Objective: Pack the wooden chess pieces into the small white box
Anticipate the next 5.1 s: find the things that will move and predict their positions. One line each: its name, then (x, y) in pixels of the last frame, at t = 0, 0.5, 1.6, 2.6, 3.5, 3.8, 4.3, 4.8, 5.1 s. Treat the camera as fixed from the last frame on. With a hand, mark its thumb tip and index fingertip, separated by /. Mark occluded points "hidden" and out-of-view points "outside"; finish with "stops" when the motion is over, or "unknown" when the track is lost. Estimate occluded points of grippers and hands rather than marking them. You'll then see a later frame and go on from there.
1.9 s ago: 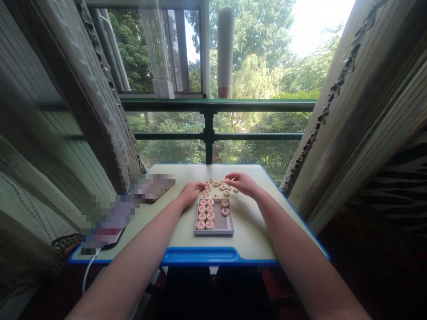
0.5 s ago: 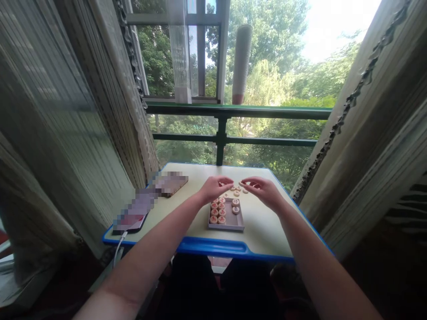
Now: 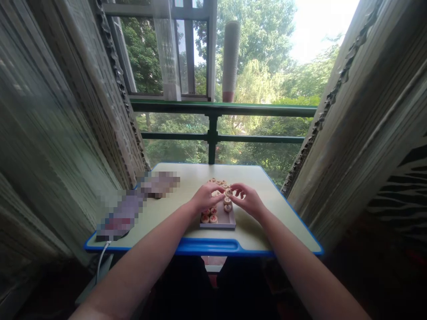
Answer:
round wooden chess piece: (229, 191) (228, 192) (229, 200) stops
left hand: (226, 196)/(227, 193) (226, 196)/(226, 191) (220, 191)/(222, 191) (211, 186)/(214, 185) (203, 191)/(211, 186) (203, 191)/(210, 185) (203, 186)/(206, 177) (204, 184)/(209, 181) (205, 183)/(209, 181)
right hand: (230, 195)/(230, 188) (229, 196)/(228, 191) (230, 203)/(230, 199) (233, 197)/(235, 195) (236, 191)/(237, 189) (235, 185)/(236, 184) (222, 189)/(223, 187) (231, 183)/(232, 181) (232, 180)/(234, 180)

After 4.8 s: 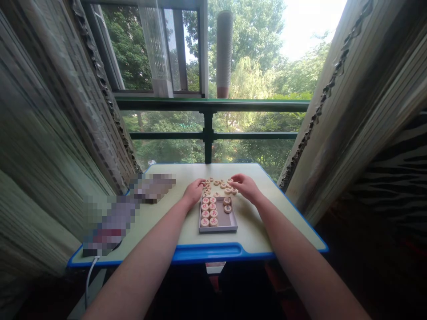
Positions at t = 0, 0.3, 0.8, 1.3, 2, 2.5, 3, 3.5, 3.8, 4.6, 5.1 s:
round wooden chess piece: hidden hidden hidden hidden (220, 185) (223, 190) (228, 205) stops
left hand: (201, 184)/(206, 181) (202, 183)/(206, 181) (208, 183)/(208, 185) (210, 183)/(213, 186) (219, 188)/(218, 184) (223, 192)/(222, 189) (223, 205)/(224, 206) (224, 206)/(225, 208) (224, 206)/(225, 208) (218, 198)/(222, 199) (204, 193)/(204, 195)
right hand: (230, 182)/(231, 180) (231, 179)/(233, 178) (228, 185)/(228, 181) (227, 187)/(227, 181) (221, 188)/(218, 183) (224, 193)/(222, 189) (229, 211)/(226, 204) (230, 211)/(228, 207) (230, 210)/(228, 207) (230, 210)/(229, 206) (235, 210)/(235, 210)

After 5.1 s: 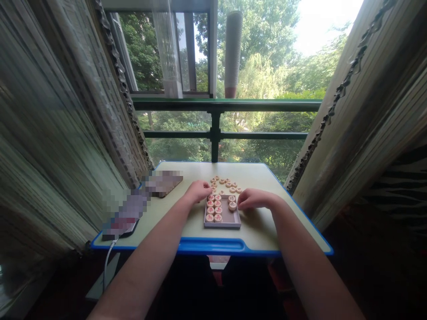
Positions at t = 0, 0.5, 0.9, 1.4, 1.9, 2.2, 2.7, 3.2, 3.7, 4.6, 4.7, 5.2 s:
left hand: (210, 191)/(210, 193) (208, 192)/(207, 194) (207, 189)/(207, 191) (211, 190)/(212, 193) (210, 191)/(211, 194) (213, 190)/(214, 192) (212, 189)/(215, 191) (208, 184)/(214, 186) (210, 182)/(213, 183) (227, 189)/(227, 182) (227, 186)/(227, 180) (222, 185)/(224, 181)
right hand: (240, 209)/(240, 209) (236, 209)/(237, 210) (236, 206)/(235, 207) (227, 208)/(225, 205) (228, 201)/(226, 201) (229, 199)/(227, 199) (232, 186)/(228, 185) (219, 182)/(219, 180) (220, 177)/(220, 174) (228, 182)/(229, 181) (228, 180)/(229, 179) (224, 184)/(224, 179)

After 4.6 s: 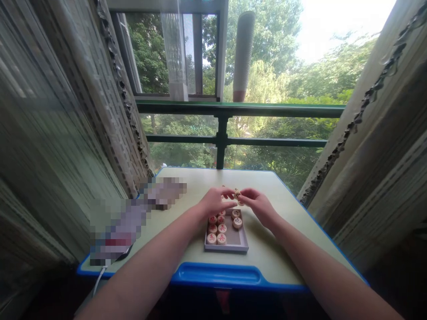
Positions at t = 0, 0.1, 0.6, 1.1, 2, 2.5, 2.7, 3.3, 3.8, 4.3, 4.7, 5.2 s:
round wooden chess piece: (238, 222) (238, 222) (238, 222) (238, 222) (238, 222) (235, 220) (233, 219) (233, 233) (231, 231) stops
round wooden chess piece: (237, 193) (237, 192) (232, 193) (235, 194) (240, 201) (240, 201) hidden hidden hidden hidden hidden hidden
left hand: (237, 204)/(236, 195) (237, 199)/(237, 192) (231, 198)/(232, 193) (226, 199)/(225, 201) (214, 208)/(211, 210) (212, 208)/(210, 209) (209, 207)/(208, 208) (217, 199)/(219, 201) stops
right hand: (238, 195)/(239, 194) (238, 193)/(238, 192) (234, 197)/(233, 191) (235, 196)/(235, 193) (242, 205)/(242, 207) (238, 210)/(238, 211) (237, 223)/(235, 218) (235, 238)/(233, 229) (234, 235)/(232, 228) (233, 237)/(229, 228) (232, 235)/(228, 231) (232, 232)/(230, 230)

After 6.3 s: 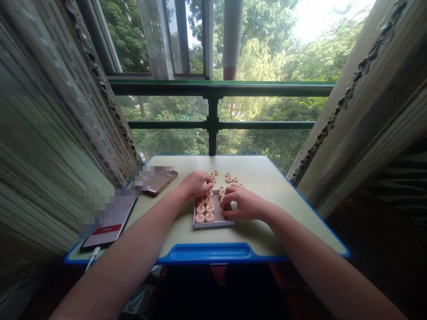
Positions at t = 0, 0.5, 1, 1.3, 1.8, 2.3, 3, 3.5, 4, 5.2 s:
left hand: (211, 184)/(212, 186) (213, 182)/(215, 184) (213, 183)/(215, 186) (213, 184)/(215, 187) (213, 184)/(214, 187) (213, 184)/(214, 187) (210, 181)/(212, 182) (205, 183)/(213, 184) (197, 181)/(206, 181) (200, 181)/(208, 180)
right hand: (226, 213)/(224, 211) (227, 212)/(225, 210) (225, 212)/(221, 210) (225, 212)/(221, 208) (225, 212)/(221, 210) (227, 211)/(223, 205) (237, 181)/(238, 179) (231, 187)/(225, 179) (232, 185)/(225, 183) (234, 187)/(223, 186)

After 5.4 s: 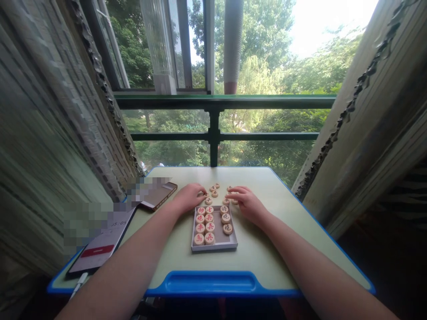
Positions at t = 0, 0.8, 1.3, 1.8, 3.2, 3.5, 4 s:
left hand: (205, 195)/(207, 194) (205, 195)/(208, 191) (205, 194)/(210, 191) (203, 191)/(210, 191) (214, 193)/(216, 195) (215, 189)/(215, 196) (215, 187)/(216, 196)
right hand: (240, 199)/(225, 197) (241, 195)/(233, 195) (242, 199)/(239, 198) (230, 198)/(226, 190) (237, 201)/(230, 202) (233, 203)/(222, 201) (234, 201)/(227, 201)

